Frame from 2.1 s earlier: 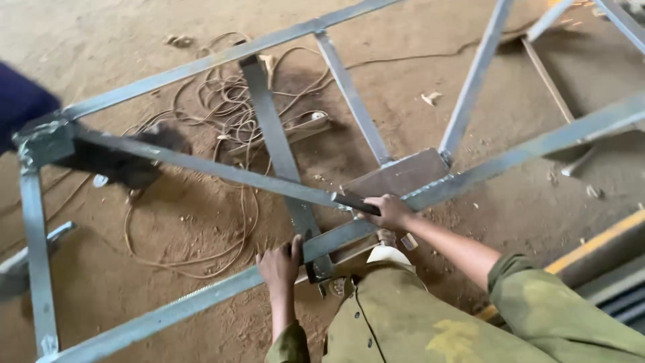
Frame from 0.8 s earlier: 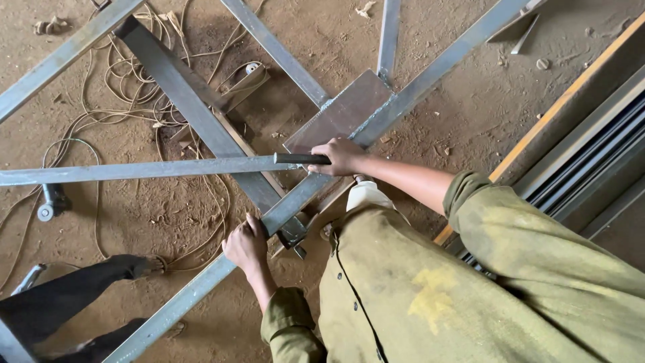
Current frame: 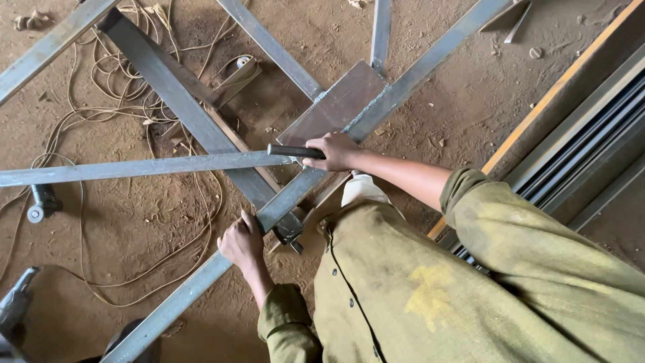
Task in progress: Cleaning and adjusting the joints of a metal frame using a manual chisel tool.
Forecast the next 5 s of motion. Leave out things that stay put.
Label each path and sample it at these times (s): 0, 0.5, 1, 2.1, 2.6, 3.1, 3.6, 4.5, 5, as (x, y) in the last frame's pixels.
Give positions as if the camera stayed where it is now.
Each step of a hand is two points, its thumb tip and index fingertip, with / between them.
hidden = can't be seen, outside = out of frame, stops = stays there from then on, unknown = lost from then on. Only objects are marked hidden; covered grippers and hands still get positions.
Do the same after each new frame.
steel chisel: (312, 153) (314, 154) (316, 160) (324, 166) (326, 164) (328, 160) (331, 154) (300, 60) (277, 83)
left hand: (242, 211)/(250, 227) (242, 212)/(253, 229) (244, 211)/(248, 218) (332, 162)/(305, 162) (331, 159)/(304, 158) (330, 161)/(302, 162) (331, 168)/(303, 169) (343, 157)/(310, 171) (312, 174)/(268, 193)
right hand: (306, 164)/(312, 155) (307, 165)/(312, 157) (316, 171)/(316, 162) (336, 171)/(326, 165) (338, 167)/(327, 160) (339, 164)/(326, 159) (336, 163)/(323, 157) (299, 30)/(300, 62) (272, 58)/(277, 87)

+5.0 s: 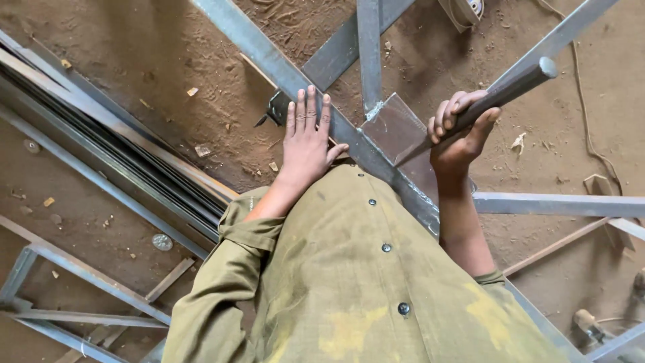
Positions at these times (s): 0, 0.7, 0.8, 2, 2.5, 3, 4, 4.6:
steel chisel: (466, 118) (471, 6) (458, 10) (436, 16) (425, 30) (421, 49) (468, 57) (467, 148)
left hand: (346, 145)/(323, 93) (346, 146)/(349, 84) (346, 143)/(350, 85) (343, 142)/(349, 88) (343, 143)/(347, 95) (339, 145)/(347, 96) (337, 148)/(343, 97) (339, 151)/(339, 108)
right hand: (502, 116)/(460, 115) outside outside outside outside/(433, 8) (443, 23)/(416, 49) (510, 37)/(473, 48) (510, 148)/(490, 138)

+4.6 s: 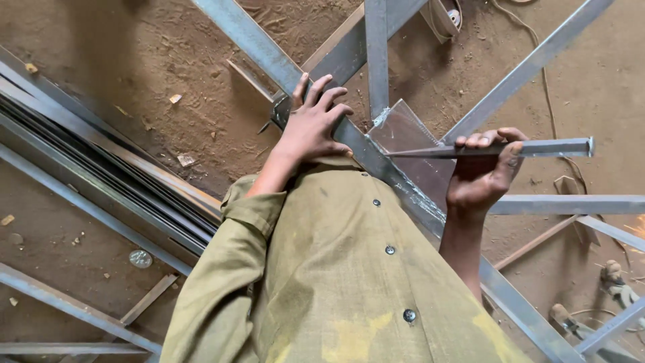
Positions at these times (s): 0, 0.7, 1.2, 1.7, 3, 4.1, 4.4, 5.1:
steel chisel: (482, 151) (465, 226) (433, 242) (437, 226) (440, 222) (438, 230) (432, 221) (421, 207)
left hand: (347, 155)/(348, 112) (366, 150)/(340, 96) (366, 138)/(342, 111) (362, 116)/(351, 109) (369, 116)/(350, 115) (367, 120)/(348, 118) stops
right hand: (525, 150)/(504, 141) (484, 239)/(492, 233) (449, 263)/(442, 257) (452, 235)/(448, 235) (465, 235)/(453, 231) (456, 244)/(446, 240) (454, 238)/(444, 236) (446, 224)/(438, 225)

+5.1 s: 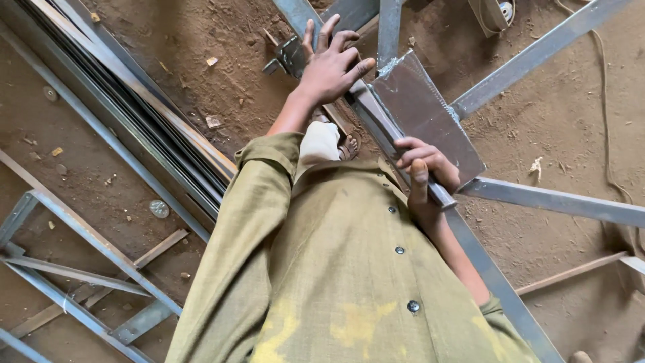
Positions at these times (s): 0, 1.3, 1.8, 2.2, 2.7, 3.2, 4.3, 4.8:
steel chisel: (401, 144) (372, 14) (345, 2) outside (370, 1) outside outside outside
left hand: (372, 64)/(352, 69) (350, 40)/(362, 33) (348, 60)/(357, 52) (350, 68)/(357, 57) stops
right hand: (422, 162)/(418, 169) outside outside outside outside outside outside outside

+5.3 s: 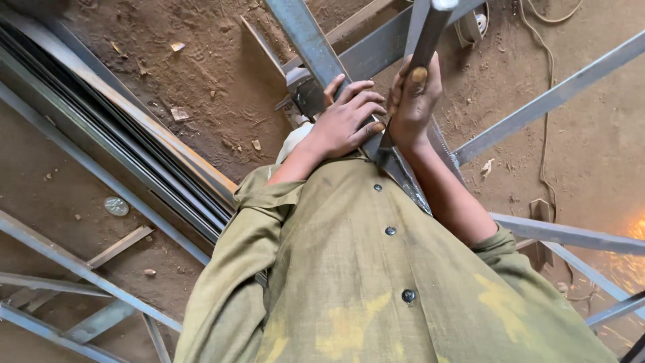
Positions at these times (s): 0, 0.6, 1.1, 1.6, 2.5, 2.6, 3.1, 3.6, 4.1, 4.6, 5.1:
steel chisel: (411, 81) (429, 66) (399, 83) (407, 75) (417, 66) (414, 65) (403, 71) (416, 79) (426, 67) (447, 74) (454, 89)
left hand: (383, 125)/(384, 110) (386, 125)/(385, 112) (385, 122)/(381, 104) (385, 126)/(382, 107) (386, 126)/(373, 64) (386, 129)/(372, 65) (386, 131)/(369, 60) (385, 135)/(369, 63) (387, 132)/(373, 61) (388, 136)/(376, 67) (385, 129)/(385, 104)
right hand: (430, 75)/(411, 67) (438, 66)/(416, 61) (413, 76)/(399, 74) (425, 73)/(406, 68) (425, 60)/(405, 57) (418, 60)/(399, 54) (413, 61)/(399, 56) (431, 71)/(410, 75) (439, 53)/(417, 58) (459, 73)/(436, 74) (466, 85)/(443, 84)

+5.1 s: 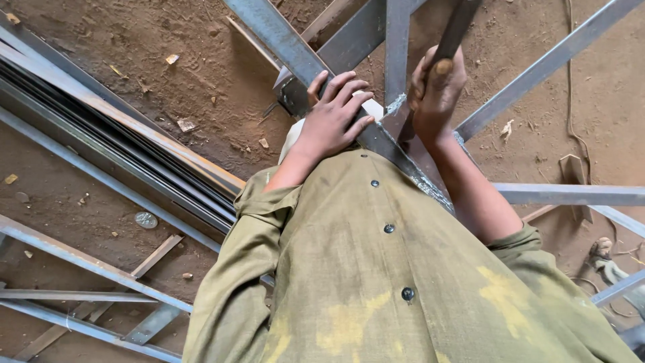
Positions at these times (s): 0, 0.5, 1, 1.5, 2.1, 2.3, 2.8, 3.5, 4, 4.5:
steel chisel: (434, 73) (462, 71) (424, 81) (489, 157) (440, 219) (410, 224) (344, 222) (339, 217) (362, 211) (357, 253)
left hand: (373, 121)/(370, 96) (373, 119)/(369, 102) (371, 119)/(367, 103) (374, 123)/(370, 105) (380, 116)/(367, 99) (376, 113)/(363, 97) (367, 113)/(367, 98) (364, 114)/(365, 98) (362, 117)/(366, 103) (450, 218)/(481, 203)
right hand: (445, 68)/(424, 67) (486, 58)/(457, 57) (422, 74)/(420, 69) (504, 161)/(501, 148) (453, 234)/(459, 237) (414, 237)/(423, 246) (344, 229)/(343, 222) (348, 218)/(349, 211) (355, 228)/(358, 218) (369, 250)/(371, 248)

